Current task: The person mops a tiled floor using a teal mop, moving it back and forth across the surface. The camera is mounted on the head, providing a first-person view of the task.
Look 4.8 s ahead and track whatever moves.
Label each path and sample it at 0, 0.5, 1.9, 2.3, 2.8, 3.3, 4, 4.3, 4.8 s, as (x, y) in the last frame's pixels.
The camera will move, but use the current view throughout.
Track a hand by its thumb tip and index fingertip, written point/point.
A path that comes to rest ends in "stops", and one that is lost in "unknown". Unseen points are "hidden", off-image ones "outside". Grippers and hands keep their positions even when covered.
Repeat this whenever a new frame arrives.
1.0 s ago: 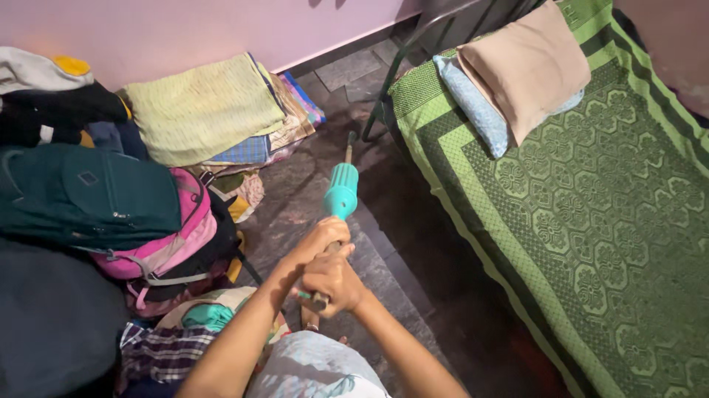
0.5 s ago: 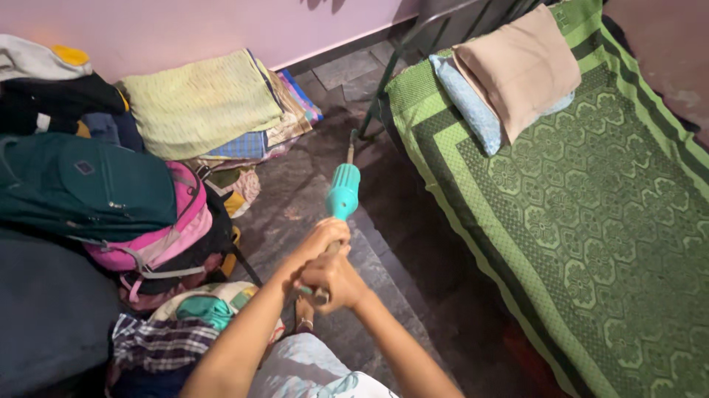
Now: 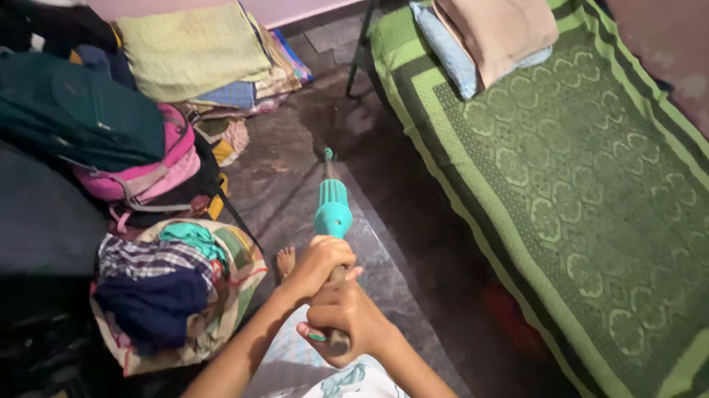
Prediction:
teal mop with long handle: (333, 212) (346, 263) (370, 209) (419, 383) (430, 364) (413, 218) (409, 160) (416, 232) outside
left hand: (358, 272)/(340, 269) (377, 315)/(354, 313) (386, 266)/(370, 260) outside outside (421, 270)/(403, 269) (407, 216)/(398, 207) (417, 291)/(404, 281) outside
right hand: (305, 328)/(331, 332) (305, 389)/(341, 394) (348, 305)/(361, 309) outside outside (370, 319)/(392, 318) (370, 237)/(373, 233) (374, 338)/(382, 336) outside

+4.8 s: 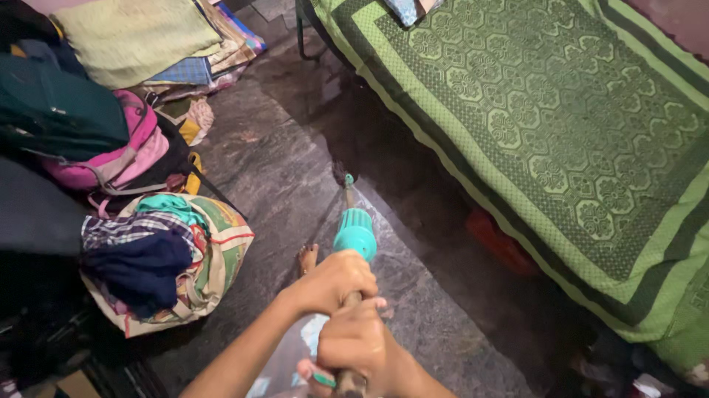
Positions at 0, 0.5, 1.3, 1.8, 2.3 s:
teal mop with long handle: (354, 235) (358, 218) (349, 101) (342, 170) (342, 317)
left hand: (369, 315)/(356, 300) (379, 286)/(355, 276) (352, 158)/(340, 151) (349, 222)/(327, 221) (363, 364)/(330, 357)
right hand: (306, 364)/(346, 368) (314, 325)/(342, 335) (300, 181)/(303, 175) (284, 270)/(285, 262) outside

